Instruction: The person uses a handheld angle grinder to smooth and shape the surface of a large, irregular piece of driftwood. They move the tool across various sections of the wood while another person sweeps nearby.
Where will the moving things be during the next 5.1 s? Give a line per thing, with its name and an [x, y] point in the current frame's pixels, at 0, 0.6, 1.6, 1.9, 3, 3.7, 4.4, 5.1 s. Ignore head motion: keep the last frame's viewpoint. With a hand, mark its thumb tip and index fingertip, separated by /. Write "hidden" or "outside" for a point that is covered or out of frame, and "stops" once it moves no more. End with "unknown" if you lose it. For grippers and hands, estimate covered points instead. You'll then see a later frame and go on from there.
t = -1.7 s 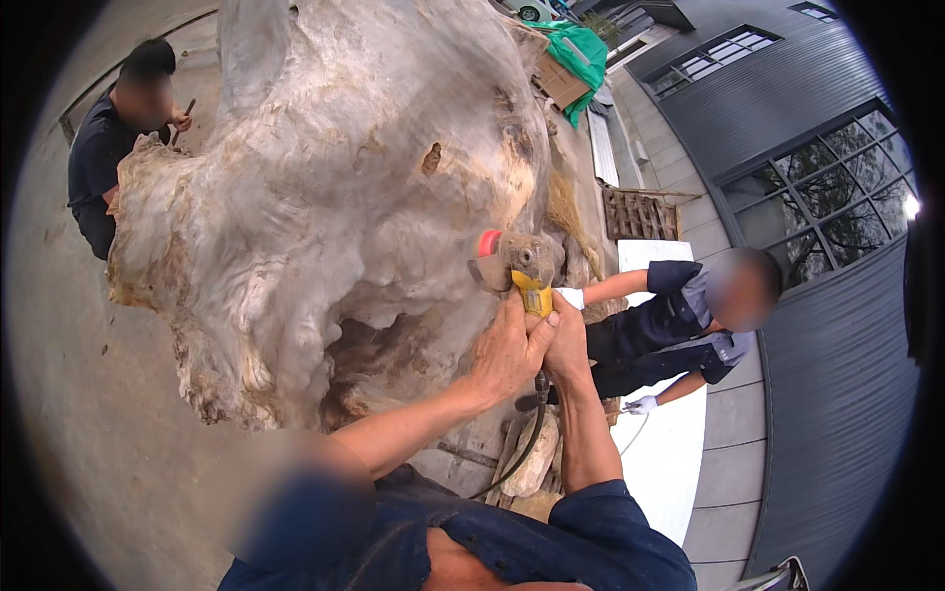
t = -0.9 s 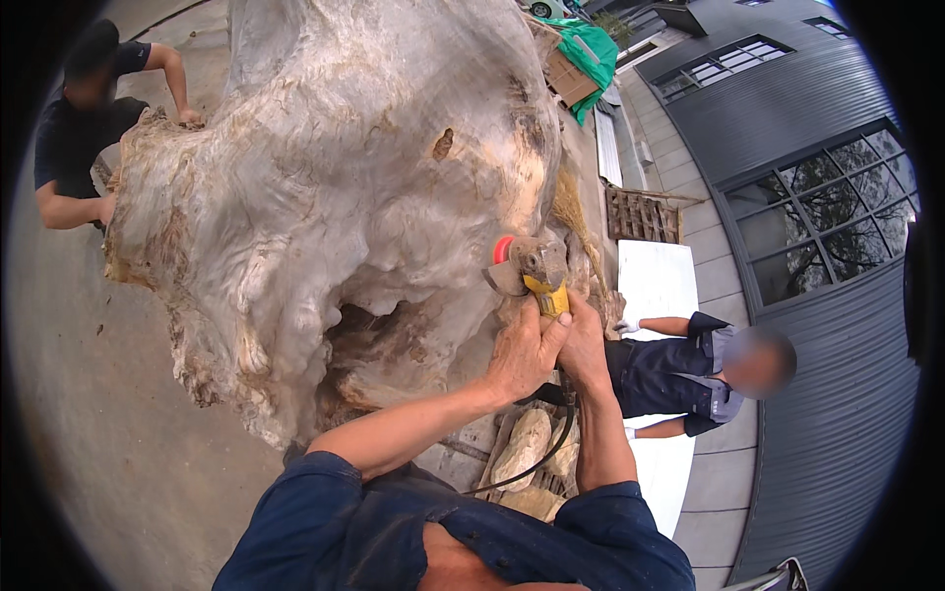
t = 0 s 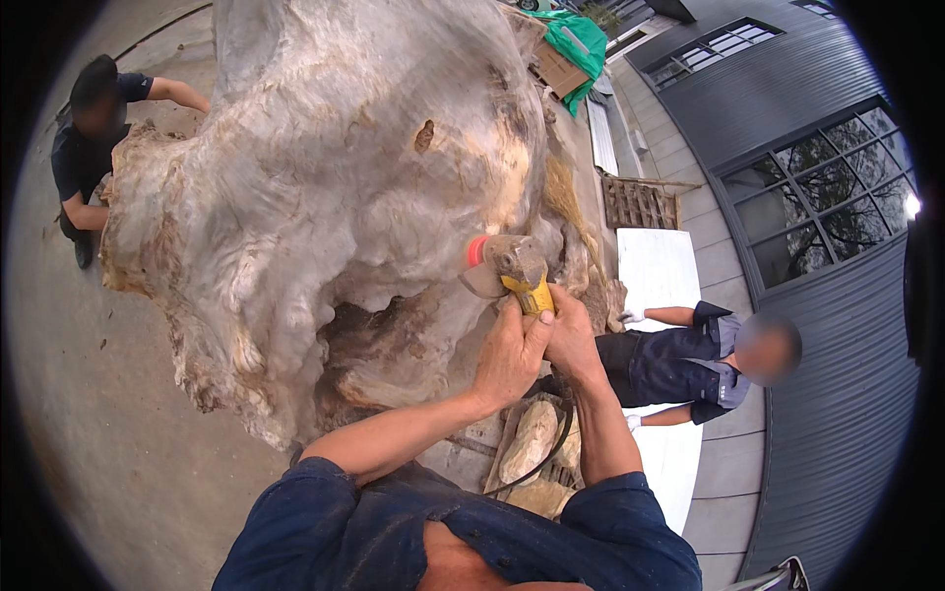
yellow angle grinder with red brush wheel: [521, 273] [524, 263] [496, 397] [489, 417] [493, 427] [491, 425] [505, 438] [475, 438]
left hand: [546, 314]/[529, 300] [542, 297]/[527, 285] [485, 430]/[476, 431] [479, 351]/[488, 332] [479, 296]/[491, 274] [402, 437]/[395, 423] [480, 456]/[461, 455] [494, 441]/[480, 450]
right hand: [524, 314]/[528, 295] [523, 293]/[526, 282] [491, 427]/[492, 413] [484, 439]/[485, 431] [486, 445]/[487, 438] [489, 445]/[489, 438] [498, 460]/[497, 453] [482, 454]/[483, 450]

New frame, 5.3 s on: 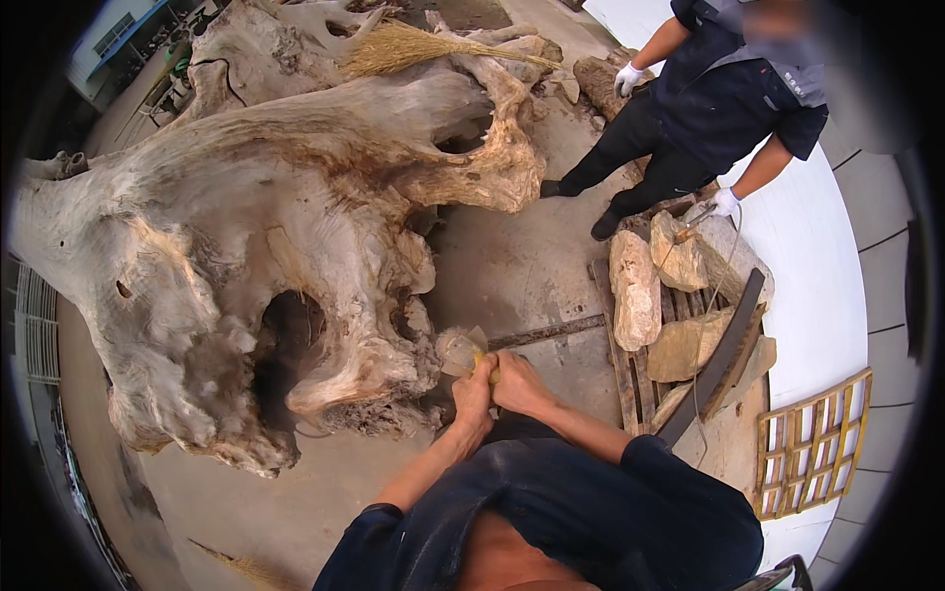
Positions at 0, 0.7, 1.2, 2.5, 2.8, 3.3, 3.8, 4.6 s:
yellow angle grinder with red brush wheel: [471, 356] [524, 294] [434, 209] [266, 107] [289, 120] [301, 114] [311, 137] [310, 162]
left hand: [491, 355]/[494, 363] [550, 296]/[548, 304] [460, 206]/[455, 212] [318, 119]/[301, 139] [334, 119]/[310, 140] [343, 122]/[315, 134] [353, 135]/[327, 149] [352, 154]/[346, 156]
right hand: [487, 374]/[498, 361] [539, 320]/[540, 311] [452, 230]/[451, 221] [290, 120]/[288, 122] [314, 129]/[310, 133] [321, 127]/[319, 130] [332, 148]/[331, 145] [330, 165]/[324, 151]

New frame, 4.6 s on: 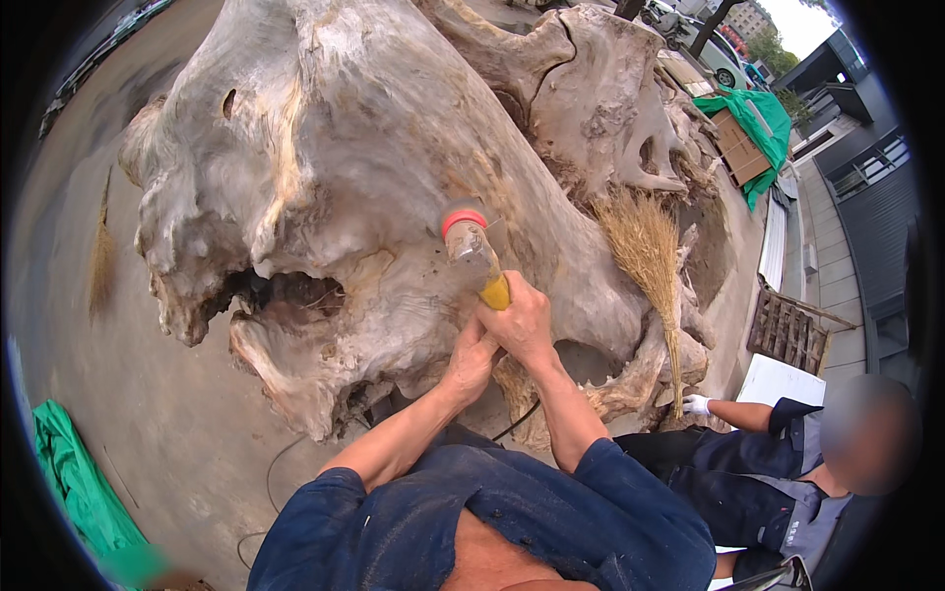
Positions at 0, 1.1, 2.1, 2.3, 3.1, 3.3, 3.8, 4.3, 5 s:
yellow angle grinder with red brush wheel: [480, 267] [473, 294] [488, 318] [482, 321] [481, 325] [482, 331] [524, 320] [534, 317] [534, 324]
left hand: [504, 323]/[503, 302] [503, 346]/[506, 332] [505, 367]/[505, 352] [504, 376]/[504, 361] [508, 378]/[511, 367] [507, 382]/[510, 371] [525, 375]/[517, 335] stops
right hand: [484, 298]/[498, 283] [487, 321]/[498, 307] [491, 345]/[503, 333] [488, 349]/[500, 338] [492, 354]/[504, 339] [493, 357]/[505, 344] [516, 352]/[516, 343] [522, 347]/[518, 339] [525, 354]/[520, 346]

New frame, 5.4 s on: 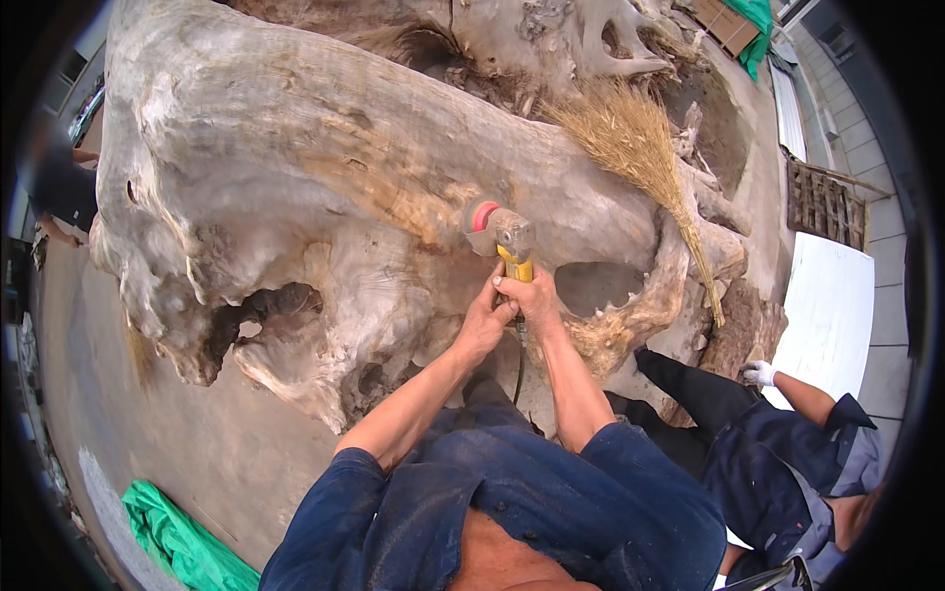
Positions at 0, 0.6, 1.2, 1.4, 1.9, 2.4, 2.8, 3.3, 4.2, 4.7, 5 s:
yellow angle grinder with red brush wheel: [511, 245] [492, 193] [519, 237] [524, 252] [504, 250] [512, 276] [509, 291] [496, 296] [471, 303] [462, 309] [454, 286]
left hand: [517, 300]/[504, 258] [513, 252]/[492, 211] [524, 295]/[513, 256] [526, 307]/[517, 268] [514, 304]/[500, 266] [499, 319]/[499, 296] [508, 323]/[497, 304] [503, 324]/[491, 308] [480, 332]/[477, 317] [472, 338]/[469, 325] [468, 317]/[463, 302]
right hand: [503, 278]/[502, 274] [490, 233]/[488, 225] [511, 270]/[511, 264] [516, 282]/[515, 280] [496, 283]/[499, 273] [496, 304]/[498, 295] [490, 311]/[495, 304] [477, 319]/[488, 312] [456, 327]/[467, 316] [447, 333]/[461, 322] [446, 309]/[457, 297]

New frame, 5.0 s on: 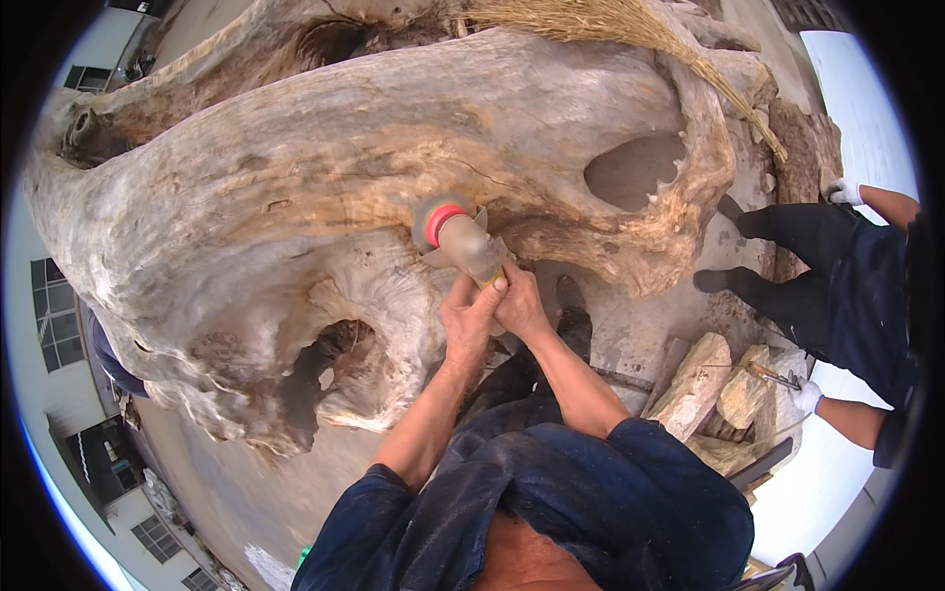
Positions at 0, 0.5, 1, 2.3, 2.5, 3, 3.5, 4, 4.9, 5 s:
yellow angle grinder with red brush wheel: [474, 253] [467, 262] [467, 277] [456, 290] [462, 299] [435, 281] [416, 282] [444, 289] [487, 282] [490, 276]
left hand: [502, 280]/[494, 264] [497, 290]/[487, 273] [495, 302]/[490, 290] [480, 308]/[478, 300] [485, 314]/[486, 305] [463, 298]/[469, 291] [444, 298]/[449, 285] [472, 306]/[472, 298] [511, 304]/[508, 296] [514, 297]/[510, 290]
right hand: [478, 281]/[485, 262] [475, 291]/[477, 270] [477, 304]/[481, 284] [472, 309]/[479, 297] [482, 317]/[490, 307] [466, 301]/[469, 286] [450, 298]/[453, 283] [469, 311]/[473, 297] [495, 310]/[498, 297] [496, 304]/[499, 292]

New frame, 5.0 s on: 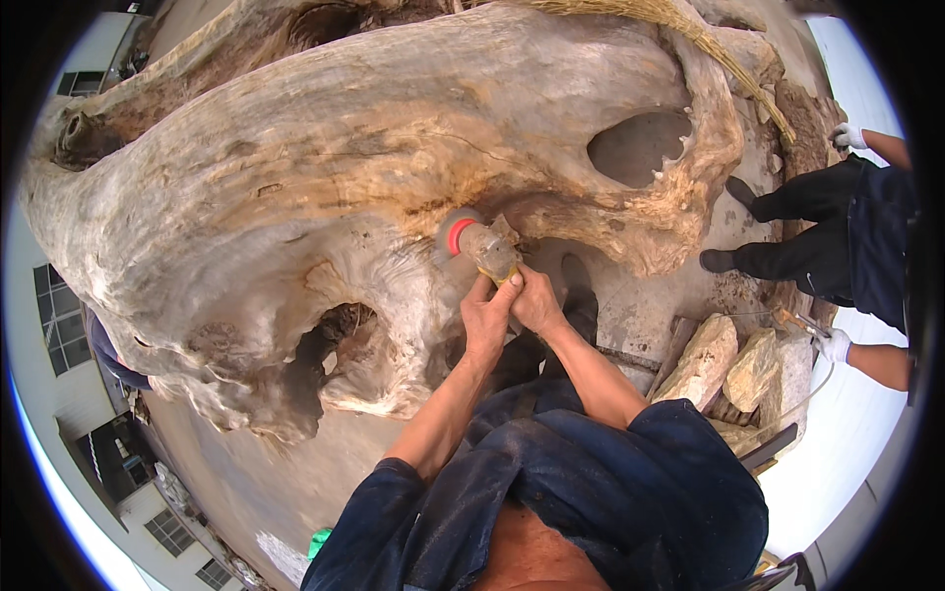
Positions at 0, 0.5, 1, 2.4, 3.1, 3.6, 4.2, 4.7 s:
yellow angle grinder with red brush wheel: [490, 254] [496, 248] [505, 252] [525, 226] [523, 241] [517, 257] [485, 272] [583, 294]
left hand: [516, 276]/[512, 269] [522, 270]/[518, 265] [530, 275]/[526, 270] [546, 250]/[541, 253] [543, 263]/[540, 267] [537, 280]/[536, 280] [504, 289]/[508, 285] [551, 351]/[553, 351]
right hand: [498, 283]/[501, 271] [504, 276]/[503, 267] [512, 280]/[510, 269] [526, 258]/[520, 260] [525, 272]/[516, 269] [525, 295]/[515, 290] [498, 299]/[500, 287] [581, 331]/[585, 314]

